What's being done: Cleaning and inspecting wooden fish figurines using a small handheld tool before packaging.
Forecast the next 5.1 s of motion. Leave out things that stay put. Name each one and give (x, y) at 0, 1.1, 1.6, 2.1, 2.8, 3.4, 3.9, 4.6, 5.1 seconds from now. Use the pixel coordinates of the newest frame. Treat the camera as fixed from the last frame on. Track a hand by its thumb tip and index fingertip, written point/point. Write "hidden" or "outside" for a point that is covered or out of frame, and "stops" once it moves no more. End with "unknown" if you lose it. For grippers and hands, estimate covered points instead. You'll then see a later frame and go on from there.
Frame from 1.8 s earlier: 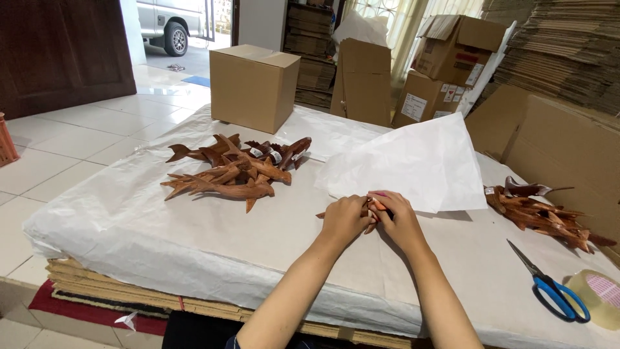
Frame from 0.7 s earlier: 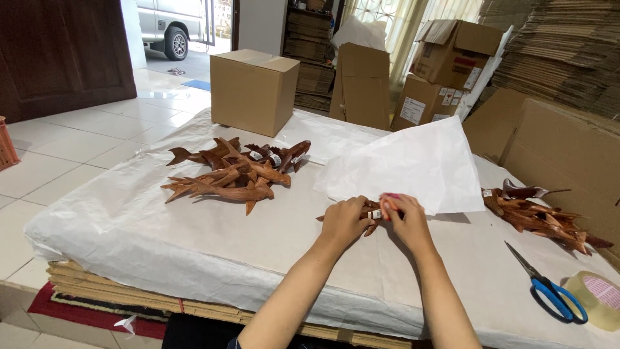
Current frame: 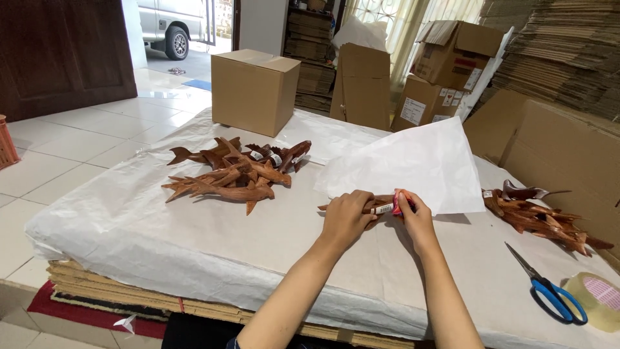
wooden shark figurine with barcode label: (372, 205) (381, 194) (391, 196) (393, 197) (386, 200) (388, 205) (381, 201) (375, 196) (381, 199)
small pink multicolored cloth: (398, 202) (386, 216) (410, 206) (407, 218) (397, 219) (407, 202) (399, 206) (384, 201) (396, 216)
left hand: (371, 218)/(372, 198) (378, 209)/(378, 184) (386, 209)/(384, 195) (390, 207)/(389, 194) (388, 206)/(387, 199) (386, 208)/(384, 204) (382, 202)/(377, 194) (374, 189)/(378, 192) (386, 202)/(384, 196)
right hand: (397, 192)/(393, 191) (391, 200)/(385, 214) (413, 192)/(400, 210) (405, 198)/(399, 207) (407, 197)/(398, 212) (409, 196)/(414, 180) (405, 200)/(400, 183) (386, 206)/(380, 196) (400, 198)/(395, 191)

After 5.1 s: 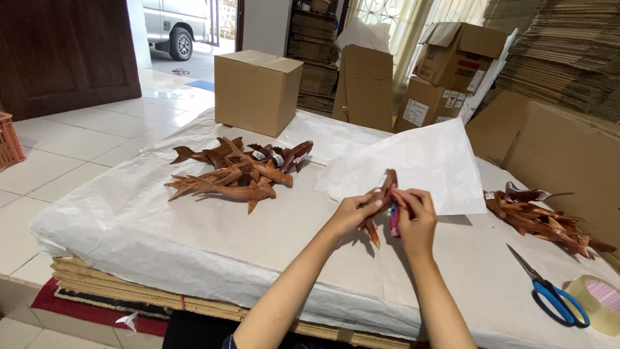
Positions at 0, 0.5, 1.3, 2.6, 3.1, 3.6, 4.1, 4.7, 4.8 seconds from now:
wooden shark figurine with barcode label: (381, 199) (387, 208) (370, 183) (349, 166) (362, 168) (366, 170) (351, 168) (365, 175) (373, 178)
small pink multicolored cloth: (395, 215) (404, 215) (359, 219) (362, 235) (374, 223) (381, 209) (373, 225) (386, 212) (388, 212)
left hand: (386, 202)/(384, 195) (384, 201)/(383, 201) (356, 186)/(359, 181) (343, 175)/(340, 164) (355, 180)/(350, 163) (367, 184)/(353, 161) (356, 179)/(339, 161) (368, 186)/(344, 164) (376, 192)/(353, 166)
right hand: (400, 197)/(395, 190) (411, 201)/(407, 188) (363, 221)/(351, 214) (357, 223)/(348, 219) (379, 206)/(369, 199) (390, 202)/(384, 189) (373, 211)/(361, 208) (395, 202)/(384, 197) (396, 202)/(385, 195)

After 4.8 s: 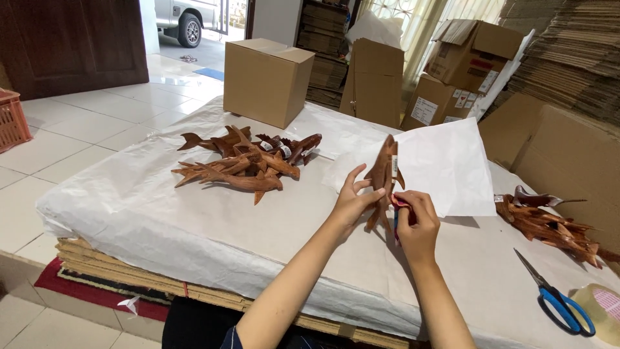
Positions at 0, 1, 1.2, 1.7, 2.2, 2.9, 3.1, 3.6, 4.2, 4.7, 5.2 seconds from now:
wooden shark figurine with barcode label: (384, 177) (384, 183) (382, 181) (382, 180) (378, 183) (370, 175) (388, 191) (357, 172) (375, 180) (352, 174) (355, 174)
small pink multicolored cloth: (397, 213) (393, 219) (392, 220) (400, 218) (393, 220) (397, 216) (402, 214) (383, 224) (387, 218) (378, 217) (391, 210)
left hand: (386, 192)/(363, 164) (387, 198)/(372, 171) (385, 193)/(370, 169) (382, 189)/(369, 169) (385, 190)/(368, 173) (379, 183)/(362, 164) (393, 199)/(378, 172) (363, 174)/(346, 161) (380, 188)/(363, 169) (355, 171)/(339, 165) (373, 176)/(343, 166)
right hand: (406, 203)/(396, 195) (399, 202)/(393, 195) (396, 204)/(390, 198) (411, 206)/(403, 200) (399, 204)/(392, 197) (406, 204)/(396, 199) (411, 201)/(406, 193) (385, 217)/(371, 221) (394, 207)/(383, 194) (378, 214)/(368, 206) (391, 209)/(384, 201)

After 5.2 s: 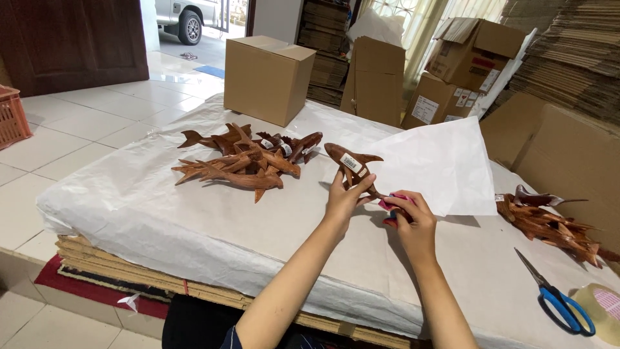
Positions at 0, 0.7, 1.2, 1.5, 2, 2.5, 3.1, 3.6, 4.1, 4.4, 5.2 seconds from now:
wooden shark figurine with barcode label: (356, 173) (376, 172) (385, 177) (377, 170) (368, 172) (358, 171) (374, 180) (394, 202) (382, 188) (383, 186) (389, 189)
small pink multicolored cloth: (392, 208) (390, 222) (399, 227) (393, 220) (401, 213) (405, 211) (429, 194) (418, 191) (384, 202) (377, 211) (434, 195)
left hand: (375, 174)/(345, 165) (385, 181)/(372, 169) (390, 184)/(383, 174) (383, 178)/(375, 168) (372, 170)/(368, 166) (362, 169)/(356, 164) (374, 174)/(375, 174) (397, 197)/(398, 205) (382, 179)/(390, 196) (376, 176)/(387, 189) (385, 183)/(390, 197)
right hand: (393, 208)/(385, 200) (391, 209)/(383, 193) (394, 208)/(391, 196) (395, 202)/(383, 194) (387, 204)/(384, 198) (389, 203)/(391, 197) (429, 203)/(446, 178) (419, 201)/(421, 181) (385, 210)/(380, 197) (379, 214)/(371, 206) (438, 200)/(438, 190)

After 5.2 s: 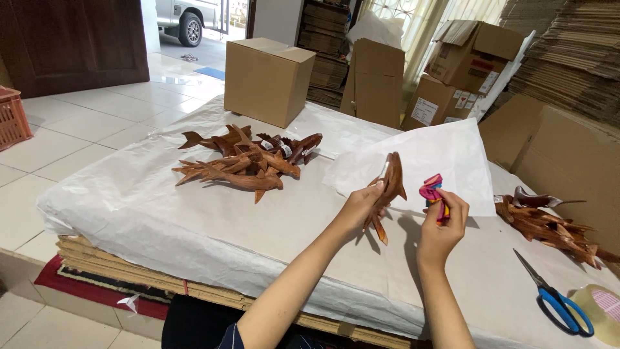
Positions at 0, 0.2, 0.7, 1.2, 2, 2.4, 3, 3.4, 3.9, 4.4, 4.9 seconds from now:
wooden shark figurine with barcode label: (388, 189) (392, 199) (385, 184) (383, 192) (384, 181) (380, 176) (389, 192) (394, 195) (393, 196) (385, 189) (401, 204)
small pink multicolored cloth: (433, 195) (413, 192) (431, 200) (399, 196) (424, 203) (422, 203) (411, 206) (422, 206) (424, 208) (409, 213) (429, 208)
left hand: (384, 183)/(390, 197) (393, 189)/(396, 202) (379, 180)/(384, 191) (375, 180)/(385, 200) (391, 187)/(374, 173) (376, 178)/(369, 172) (388, 194)/(386, 180) (390, 195)/(392, 182) (391, 197)/(392, 183) (379, 185)/(380, 172) (398, 206)/(395, 189)
right hand: (437, 200)/(437, 190) (414, 200)/(414, 187) (429, 203)/(428, 193) (402, 203)/(397, 190) (429, 201)/(427, 191) (432, 204)/(430, 193) (423, 199)/(417, 191) (411, 199)/(424, 191) (411, 199)/(424, 194) (398, 201)/(402, 196) (433, 202)/(443, 185)

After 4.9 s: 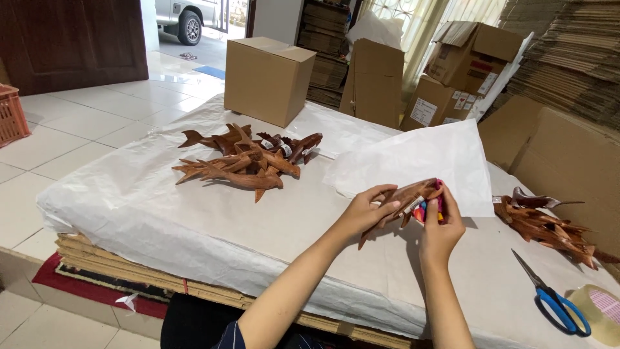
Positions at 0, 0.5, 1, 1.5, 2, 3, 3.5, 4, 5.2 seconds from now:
wooden shark figurine with barcode label: (401, 202) (392, 191) (398, 200) (400, 203) (403, 206) (399, 204) (403, 208) (399, 203) (384, 206)
small pink multicolored cloth: (429, 207) (412, 209) (438, 205) (442, 210) (442, 211) (437, 203) (446, 203) (446, 203) (399, 201)
left hand: (398, 204)/(395, 187) (390, 191)/(387, 176) (401, 209)/(398, 183) (403, 213)/(403, 184) (406, 215)/(406, 187) (402, 212)/(401, 188) (406, 215)/(407, 191) (402, 211)/(401, 186) (392, 213)/(391, 183)
right hand: (433, 201)/(443, 183) (413, 201)/(416, 187) (444, 207)/(439, 196) (450, 206)/(439, 203) (446, 209)/(439, 203) (438, 194)/(435, 192) (455, 196)/(447, 195) (457, 201)/(452, 189) (391, 207)/(386, 200)

